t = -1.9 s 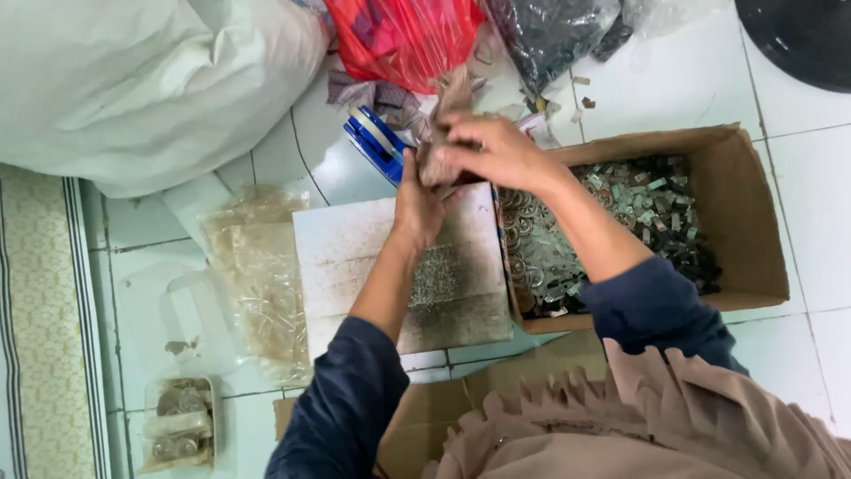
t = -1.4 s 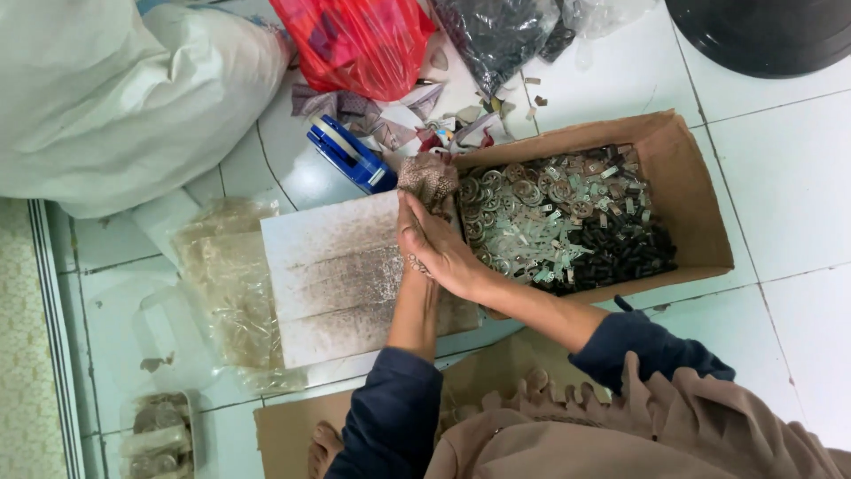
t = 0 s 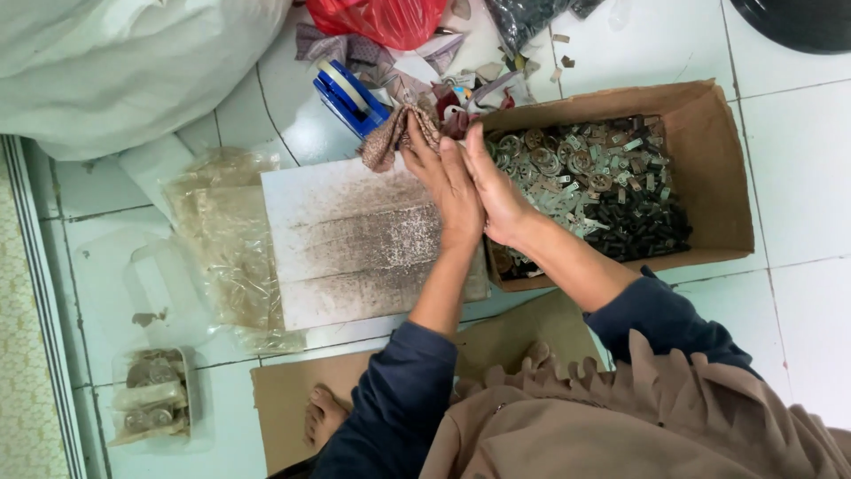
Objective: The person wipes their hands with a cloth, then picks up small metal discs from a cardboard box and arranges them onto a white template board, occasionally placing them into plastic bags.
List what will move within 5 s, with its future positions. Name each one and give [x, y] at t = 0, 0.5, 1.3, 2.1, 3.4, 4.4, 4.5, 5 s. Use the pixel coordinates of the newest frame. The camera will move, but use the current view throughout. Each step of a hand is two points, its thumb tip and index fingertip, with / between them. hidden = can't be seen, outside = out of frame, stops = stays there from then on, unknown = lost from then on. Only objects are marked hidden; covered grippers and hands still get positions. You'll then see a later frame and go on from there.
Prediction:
brown patterned cloth: [395, 133] [419, 53] [418, 110] stops
round metal disc: hidden hidden hidden [570, 187] [391, 210] stops
left hand: [422, 145]/[401, 123] [406, 62]/[413, 53] [568, 189]/[590, 171] [547, 190]/[546, 191] [352, 211]/[347, 191] [526, 183]/[535, 166] [528, 180]/[536, 167] [530, 167]/[536, 162]
right hand: [474, 132]/[427, 133] [542, 119]/[503, 120] [596, 195]/[597, 184] [567, 192]/[564, 183] [387, 209]/[373, 188] [552, 184]/[562, 166] [552, 184]/[565, 168] [561, 170]/[569, 162]

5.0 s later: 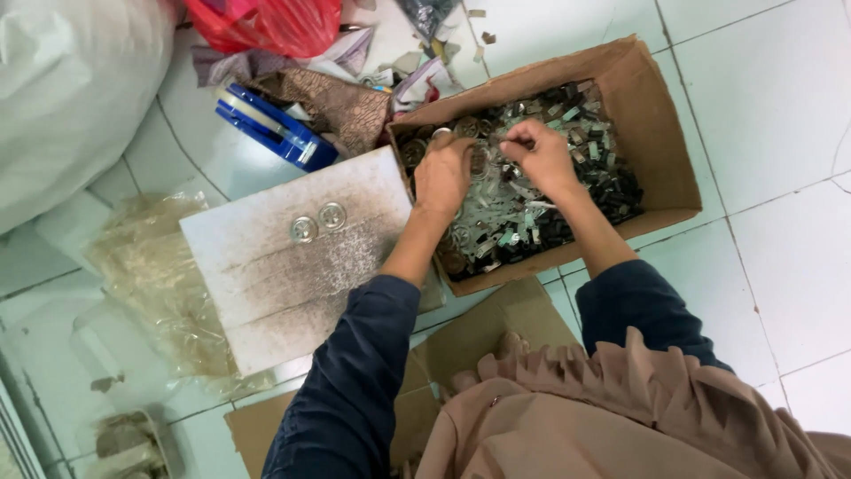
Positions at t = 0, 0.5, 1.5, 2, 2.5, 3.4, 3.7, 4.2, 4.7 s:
round metal disc: [503, 144] [352, 226] [343, 240] [338, 246] stops
round metal disc: hidden hidden hidden hidden hidden [415, 206] [330, 279] [326, 279] [320, 281]
round metal disc: hidden hidden hidden hidden hidden [429, 162] [347, 257] [347, 267] [342, 268]
left hand: [468, 150]/[473, 144] [319, 252]/[321, 240] [366, 201]/[364, 191] [473, 179]/[469, 170] [470, 180]/[466, 167] [409, 209]/[412, 197] [323, 279]/[324, 269] [313, 277]/[311, 273] [422, 173]/[429, 165]
right hand: [500, 147]/[506, 138] [362, 225]/[357, 213] [390, 177]/[387, 172] [491, 168]/[486, 146] [480, 176]/[487, 159] [435, 161]/[431, 155] [346, 261]/[342, 245] [342, 270]/[336, 258] [439, 161]/[445, 152]

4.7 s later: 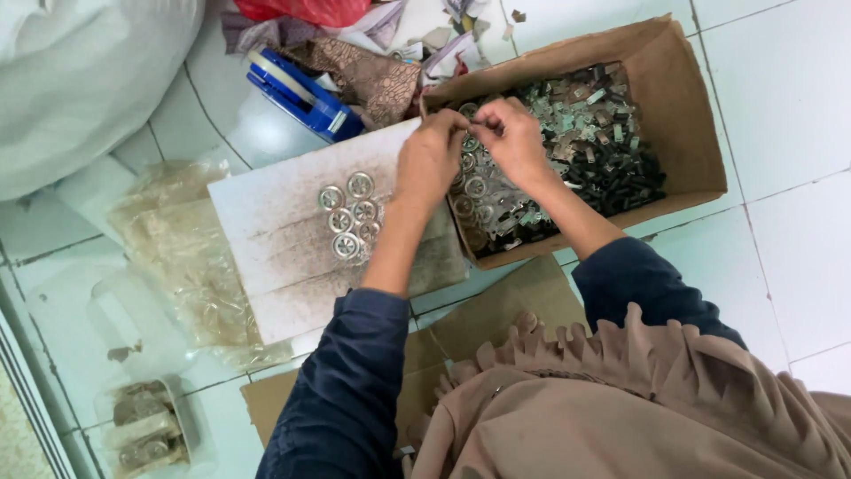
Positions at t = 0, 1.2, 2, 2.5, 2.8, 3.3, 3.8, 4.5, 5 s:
round metal disc: hidden hidden [332, 273] [357, 262] stops
left hand: [455, 134]/[462, 126] [490, 124]/[504, 109] [327, 274]/[330, 262] [348, 267]/[345, 251] [359, 240]/[359, 228] [474, 151]/[479, 146] [479, 146]/[482, 135] [468, 147]/[470, 149] [457, 149]/[469, 142]
right hand: [467, 127]/[474, 118] [498, 132]/[505, 111] [383, 261]/[386, 250] [378, 251]/[388, 239] [388, 220]/[403, 210] [511, 132]/[516, 127] [496, 147]/[505, 135] [487, 149]/[490, 134] [499, 140]/[491, 134]

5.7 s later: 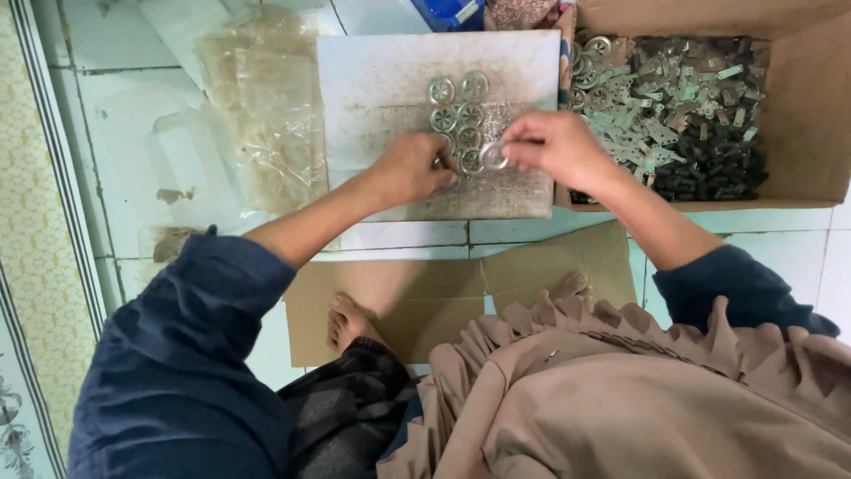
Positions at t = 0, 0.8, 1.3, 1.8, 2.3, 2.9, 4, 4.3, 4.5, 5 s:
round metal disc: [445, 162] [445, 191] [440, 197] stops
round metal disc: [495, 156] [470, 185] stops
left hand: [453, 174]/[451, 167] [444, 186]/[436, 174] [440, 169]/[436, 158] [431, 151]/[435, 121] [433, 160]/[440, 130] [434, 158]/[440, 119] [418, 163]/[424, 123] [295, 139]/[293, 115] [214, 189]/[209, 172] [260, 233]/[260, 220]
right hand: [510, 155]/[507, 143] [471, 185]/[480, 176] [475, 180]/[474, 157] [481, 168]/[472, 131] [480, 171]/[472, 136] [477, 147]/[480, 98] [468, 170]/[463, 117] [411, 127]/[392, 90] [302, 119]/[281, 98] [299, 207]/[288, 188]

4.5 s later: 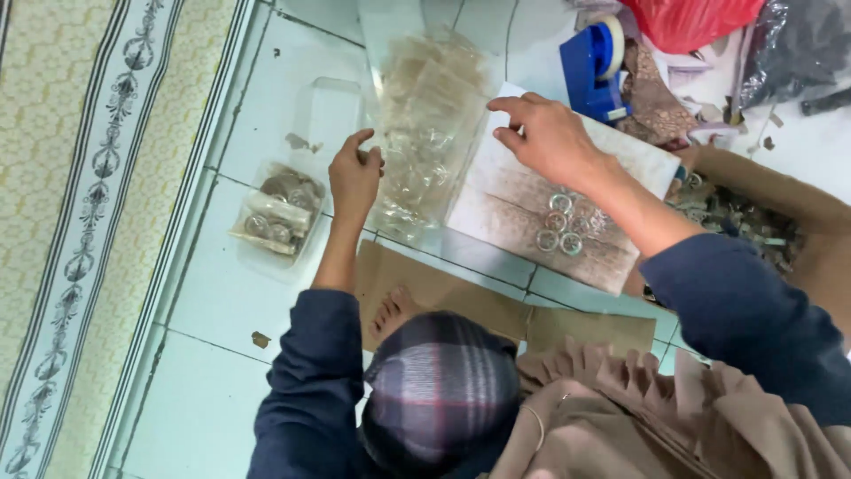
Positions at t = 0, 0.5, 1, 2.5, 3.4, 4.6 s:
clear plastic bag: hidden [409, 163] [418, 85] [635, 104] [593, 125] [635, 99]
round metal disc: [579, 160] [579, 160] [579, 160] [579, 160] [581, 167] [688, 74]
left hand: [376, 153]/[374, 137] [370, 203]/[370, 192] [379, 119]/[402, 123] [647, 71]/[668, 40] [636, 73]/[640, 85] [625, 72]/[646, 84]
right hand: [499, 134]/[489, 111] [407, 196]/[405, 175] [436, 141]/[425, 119] [635, 100]/[658, 100] [587, 164]/[588, 155] [688, 107]/[683, 91]

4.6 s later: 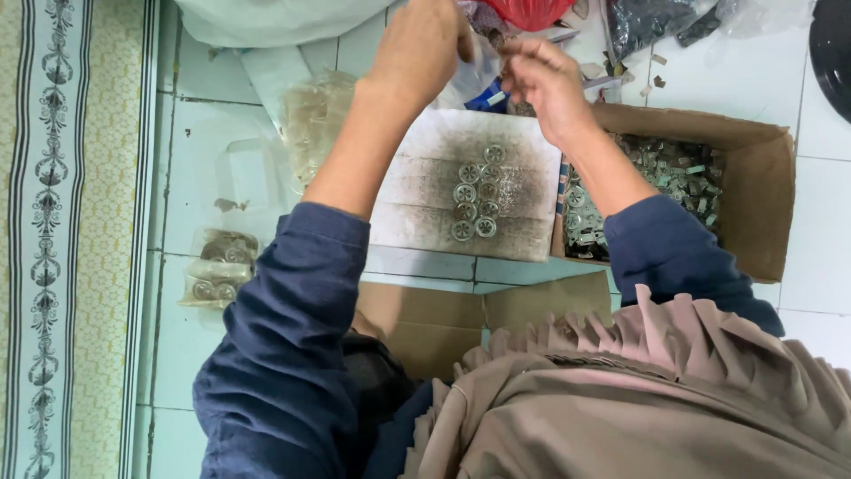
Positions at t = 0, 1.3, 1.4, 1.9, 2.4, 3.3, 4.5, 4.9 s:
clear plastic bag: [463, 77] [443, 107] [447, 107] [441, 120] [441, 133] [433, 116] [444, 128] [447, 127]
round metal disc: [469, 173] [469, 173] [469, 173] [473, 171] [471, 66] hidden hidden hidden
round metal disc: [491, 173] [491, 173] [491, 173] [491, 173] [491, 173] [491, 173] [497, 167] [508, 64]
left hand: [444, 57]/[465, 62] [410, 81]/[455, 56] [411, 85]/[458, 74] [417, 84]/[462, 78] [413, 89]/[451, 76] [406, 80]/[417, 85] [419, 99]/[458, 87] [422, 98]/[458, 72]
right hand: [509, 71]/[502, 58] [509, 61]/[498, 51] [487, 117]/[482, 109] [472, 176]/[472, 162] [484, 61]/[485, 49] [496, 188]/[484, 165] [501, 181]/[493, 161] [517, 77]/[522, 55]

